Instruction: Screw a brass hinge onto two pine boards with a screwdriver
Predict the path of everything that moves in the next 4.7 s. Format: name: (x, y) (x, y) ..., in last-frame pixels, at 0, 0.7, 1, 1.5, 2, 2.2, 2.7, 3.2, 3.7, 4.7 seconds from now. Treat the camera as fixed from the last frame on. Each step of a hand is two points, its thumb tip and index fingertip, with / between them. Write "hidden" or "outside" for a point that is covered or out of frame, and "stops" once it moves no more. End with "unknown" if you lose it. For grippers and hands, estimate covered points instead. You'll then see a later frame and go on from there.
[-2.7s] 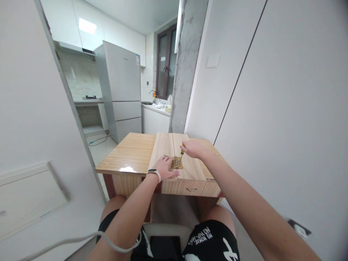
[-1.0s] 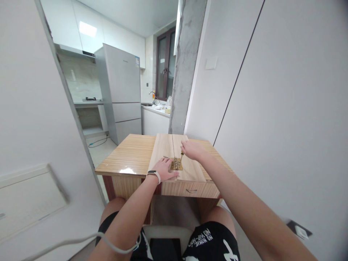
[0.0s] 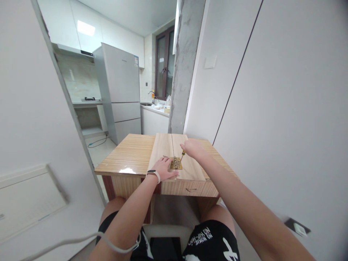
yellow and black screwdriver: (183, 153) (182, 153) (182, 153) (182, 152) (182, 153) (182, 152) (182, 153) (192, 154) (198, 160) (197, 162)
small metal screw: hidden hidden hidden hidden hidden hidden hidden hidden (166, 158) (173, 163)
left hand: (178, 173)/(174, 159) (178, 173)/(174, 159) (178, 173)/(174, 159) (178, 173)/(174, 159) (178, 173)/(174, 160) (178, 173)/(175, 160) (177, 169)/(173, 157) (165, 160)/(167, 155) (165, 159)/(166, 159) (172, 163)/(174, 166)
right hand: (181, 145)/(186, 148) (180, 147)/(184, 147) (182, 146)/(184, 147) (182, 148)/(183, 148) (181, 147)/(185, 147) (181, 145)/(185, 148) (181, 144)/(185, 147) (192, 146)/(196, 150) (198, 153)/(201, 156) (197, 155)/(199, 158)

